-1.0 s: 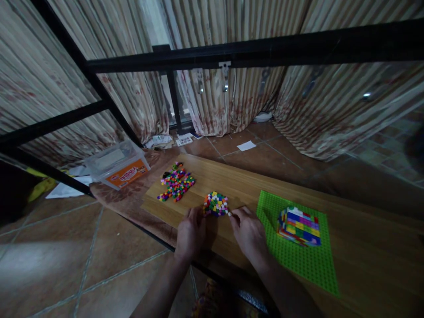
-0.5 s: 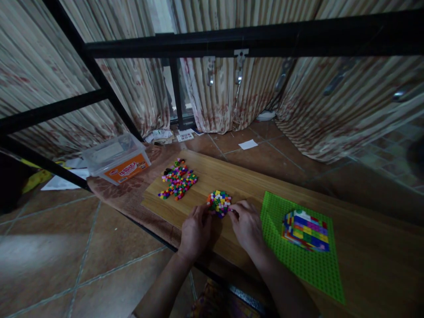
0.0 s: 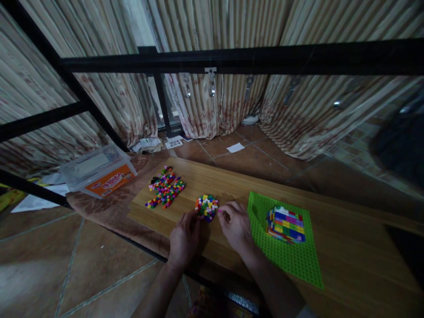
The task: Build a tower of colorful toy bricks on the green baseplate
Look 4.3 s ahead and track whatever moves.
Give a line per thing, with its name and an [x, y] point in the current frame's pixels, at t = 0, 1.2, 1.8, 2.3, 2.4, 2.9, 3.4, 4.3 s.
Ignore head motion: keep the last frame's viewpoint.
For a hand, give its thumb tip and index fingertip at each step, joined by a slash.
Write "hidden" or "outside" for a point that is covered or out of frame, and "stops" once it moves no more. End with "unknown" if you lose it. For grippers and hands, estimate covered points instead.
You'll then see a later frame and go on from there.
small pink brick: [217, 211] [283, 208] [282, 208] hidden hidden hidden hidden hidden
small pale pink brick: hidden hidden hidden hidden hidden [217, 201] [218, 202] [297, 209]
right hand: [221, 212]/[219, 213] [290, 208]/[282, 208] [288, 207]/[281, 211] [285, 229]/[278, 222] [262, 235]/[256, 229] [224, 205]/[219, 203] [221, 203]/[218, 205] [301, 210]/[291, 207]

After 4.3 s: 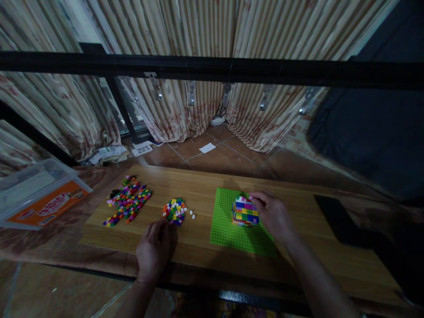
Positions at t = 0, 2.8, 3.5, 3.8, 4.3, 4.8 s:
small yellow brick: hidden hidden hidden [179, 208] [188, 219] [224, 221]
left hand: [168, 226]/[167, 222] [167, 229]/[171, 226] [169, 229]/[171, 224] [169, 228]/[171, 225] [183, 225]/[186, 220] [197, 224]/[195, 226]
right hand: [254, 198]/[247, 197] [203, 234]/[202, 227] [180, 207]/[176, 206] [181, 209]/[179, 210] [186, 223]/[185, 217] [228, 225]/[227, 214]

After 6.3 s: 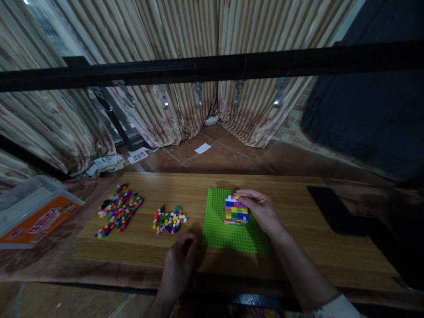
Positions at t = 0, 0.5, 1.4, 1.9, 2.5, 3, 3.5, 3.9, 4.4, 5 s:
small yellow brick: hidden hidden [211, 247] [192, 232] hidden hidden hidden [189, 217] stops
small purple brick: hidden hidden hidden hidden [173, 232] [173, 233] [173, 229] [183, 230] [247, 205] [243, 197]
left hand: [198, 241]/[196, 241] [197, 242]/[197, 240] [212, 251]/[210, 238] [172, 244]/[173, 237] [168, 248]/[172, 233] [169, 247]/[172, 234] [169, 244]/[170, 232] stops
right hand: [239, 198]/[237, 193] [238, 198]/[236, 191] [217, 252]/[208, 242] [192, 234]/[189, 236] [180, 233]/[172, 232] [179, 235]/[174, 234] [177, 231]/[173, 233] [184, 232]/[179, 233] [249, 210]/[248, 204] [245, 198]/[243, 195]

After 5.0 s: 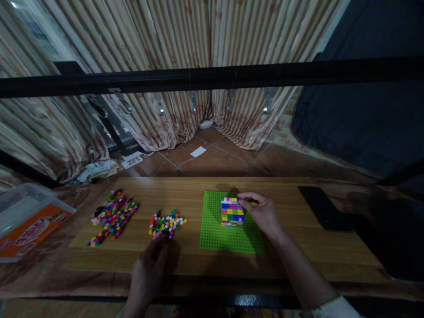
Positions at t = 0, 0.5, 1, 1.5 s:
right hand: [240, 200]/[238, 197] [238, 200]/[235, 192] [238, 202]/[238, 189] [224, 235]/[223, 226]

